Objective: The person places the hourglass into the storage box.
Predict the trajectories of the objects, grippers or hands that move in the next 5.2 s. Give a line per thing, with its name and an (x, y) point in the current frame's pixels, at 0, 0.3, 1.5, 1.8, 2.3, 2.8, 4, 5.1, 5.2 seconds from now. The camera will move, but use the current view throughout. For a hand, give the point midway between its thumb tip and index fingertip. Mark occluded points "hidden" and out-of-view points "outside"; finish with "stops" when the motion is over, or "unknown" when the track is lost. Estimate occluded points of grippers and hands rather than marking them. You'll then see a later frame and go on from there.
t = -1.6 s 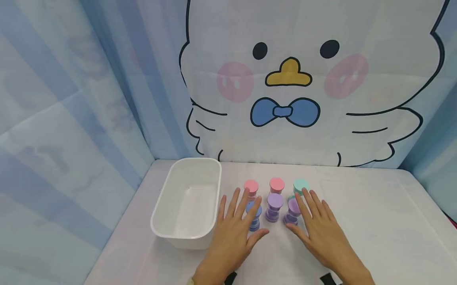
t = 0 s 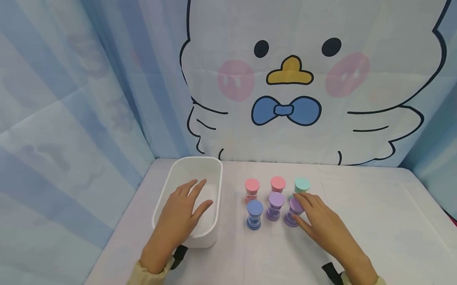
purple hourglass: (293, 211) (293, 211) (293, 211) (293, 211) (294, 211) (294, 211) (298, 201) (284, 185) (281, 184)
left hand: (210, 191) (198, 189) (170, 185) stops
right hand: (294, 206) (292, 207) (293, 207) (293, 207) (293, 207) (293, 206) (297, 196) (284, 182) (280, 181)

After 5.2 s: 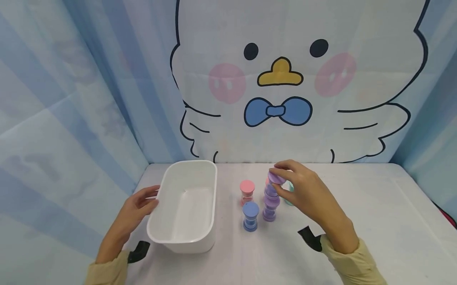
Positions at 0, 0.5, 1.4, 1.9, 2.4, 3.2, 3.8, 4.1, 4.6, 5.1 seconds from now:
purple hourglass: (274, 184) (261, 180) (235, 183) (226, 181) (217, 179) (204, 176) (197, 175) (193, 175) (190, 175) (185, 175)
right hand: (273, 181) (260, 177) (232, 181) (223, 178) (215, 176) (202, 170) (194, 169) (190, 168) (186, 169) (180, 169)

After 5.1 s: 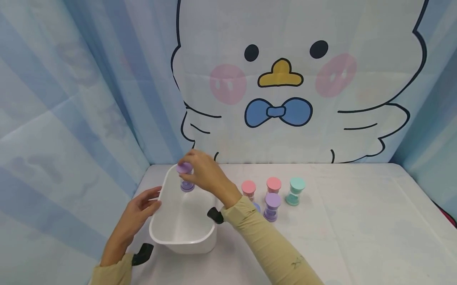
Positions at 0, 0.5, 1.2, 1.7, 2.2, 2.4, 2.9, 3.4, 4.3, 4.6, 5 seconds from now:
purple hourglass: (186, 177) (184, 178) (183, 183) (183, 187) (186, 188) (189, 192) stops
right hand: (182, 170) (179, 172) (177, 176) (178, 179) (181, 183) (182, 185) (183, 185) (183, 183) (186, 173) (189, 172) (193, 171)

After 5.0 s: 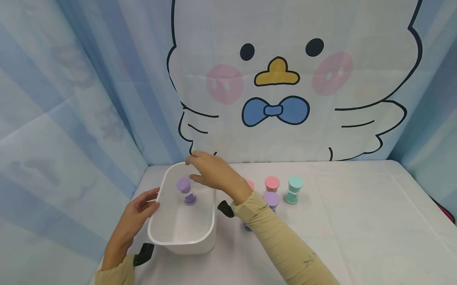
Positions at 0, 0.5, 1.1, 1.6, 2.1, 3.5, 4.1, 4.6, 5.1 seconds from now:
right hand: (191, 171) (205, 173) (222, 179) (236, 185) (247, 194) (265, 206) (267, 203) stops

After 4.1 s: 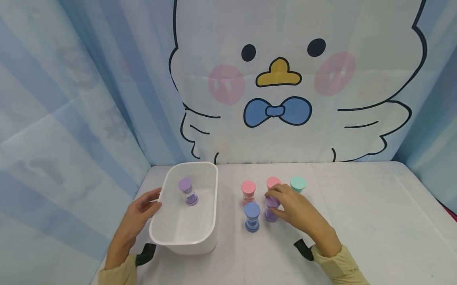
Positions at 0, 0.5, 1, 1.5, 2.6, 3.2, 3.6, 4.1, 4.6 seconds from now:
purple hourglass: (272, 208) (272, 208) (271, 209) (270, 204) (262, 192) (251, 186) (246, 182) (236, 178) (228, 175)
right hand: (268, 204) (269, 204) (269, 203) (268, 199) (263, 184) (252, 177) (246, 175) (236, 171) (228, 168)

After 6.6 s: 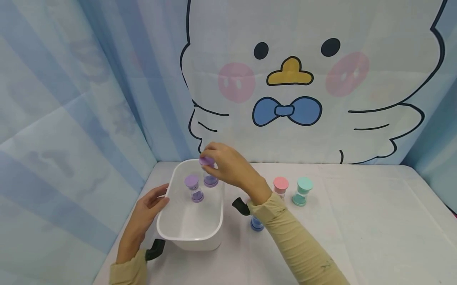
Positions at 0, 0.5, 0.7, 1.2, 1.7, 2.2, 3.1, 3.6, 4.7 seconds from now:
purple hourglass: (209, 171) (209, 174) (210, 175) (213, 178) (213, 181) (211, 184) (210, 188) stops
right hand: (204, 164) (203, 167) (205, 169) (207, 174) (208, 177) (206, 180) (205, 184) (206, 180) (222, 180)

